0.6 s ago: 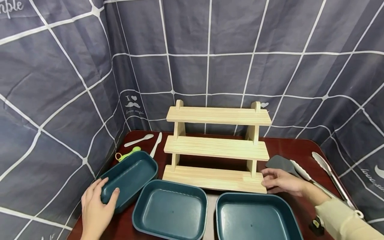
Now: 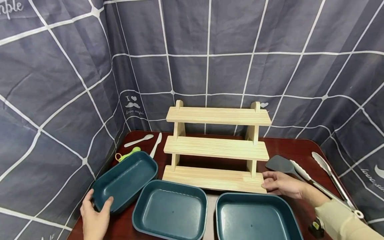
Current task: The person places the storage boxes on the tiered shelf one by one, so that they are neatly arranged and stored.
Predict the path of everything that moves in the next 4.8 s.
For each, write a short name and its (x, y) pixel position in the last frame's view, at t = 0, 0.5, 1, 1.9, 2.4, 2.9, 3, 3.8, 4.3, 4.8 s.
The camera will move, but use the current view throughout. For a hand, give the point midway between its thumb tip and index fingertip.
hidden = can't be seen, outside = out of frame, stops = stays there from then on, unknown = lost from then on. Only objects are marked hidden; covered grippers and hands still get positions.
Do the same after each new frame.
teal plastic storage box: (125, 182) (125, 183) (125, 182) (125, 181) (124, 181) (122, 177) (122, 177) (123, 170) (130, 163) (143, 155)
left hand: (102, 193) (98, 196) (99, 199) (99, 201) (99, 201) (98, 198) (97, 198) (96, 189) (100, 183) (111, 172)

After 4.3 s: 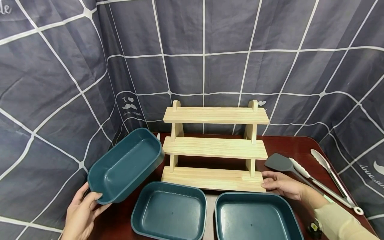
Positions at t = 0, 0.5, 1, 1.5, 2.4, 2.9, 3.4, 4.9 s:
teal plastic storage box: (126, 166) (138, 157) (150, 140) (169, 124) (205, 103) (214, 103) stops
left hand: (97, 186) (108, 175) (119, 156) (138, 136) (174, 106) (185, 100) (187, 99) (168, 105)

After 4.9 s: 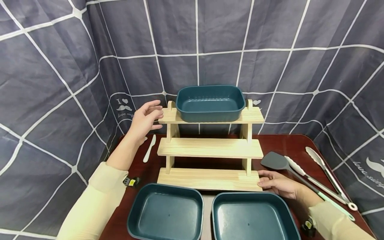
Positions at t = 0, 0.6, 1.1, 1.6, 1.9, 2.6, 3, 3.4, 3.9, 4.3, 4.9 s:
teal plastic storage box: (166, 213) (166, 213) (166, 213) (166, 213) (165, 213) (165, 213) (165, 213) (166, 214) (166, 214) (167, 212) (170, 205)
left hand: (162, 106) (152, 141) (143, 177) (143, 198) (142, 202) (140, 203) (139, 203) (139, 203) (139, 203) (138, 201) (140, 195)

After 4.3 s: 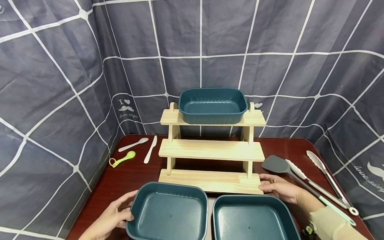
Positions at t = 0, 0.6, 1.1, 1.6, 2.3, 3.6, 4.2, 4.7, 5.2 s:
teal plastic storage box: (168, 213) (171, 206) (177, 193) (185, 183) (197, 170) (208, 150) (211, 143) (214, 140) (214, 139)
left hand: (139, 202) (141, 196) (145, 187) (152, 178) (164, 164) (177, 144) (182, 137) (183, 133) (184, 131)

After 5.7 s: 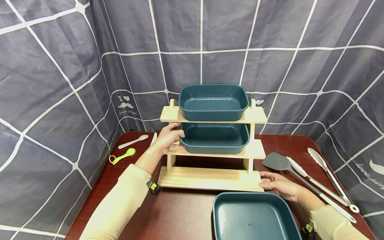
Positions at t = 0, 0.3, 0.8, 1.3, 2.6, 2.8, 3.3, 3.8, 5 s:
teal plastic storage box: (254, 221) (254, 221) (254, 221) (254, 221) (254, 221) (254, 221) (254, 220) (254, 221) (242, 220)
left hand: (185, 129) (184, 129) (180, 133) (185, 158) (224, 214) (224, 215) (221, 214) (220, 214) (206, 211)

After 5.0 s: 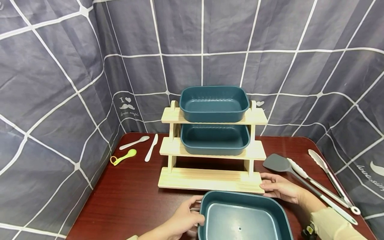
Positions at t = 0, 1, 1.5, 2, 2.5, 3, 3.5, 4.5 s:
teal plastic storage box: (243, 221) (224, 208) (214, 195) (213, 189) (215, 186) (214, 181) (214, 177) (214, 172)
left hand: (207, 211) (188, 195) (181, 185) (182, 179) (184, 175) (185, 172) (185, 167) (185, 163)

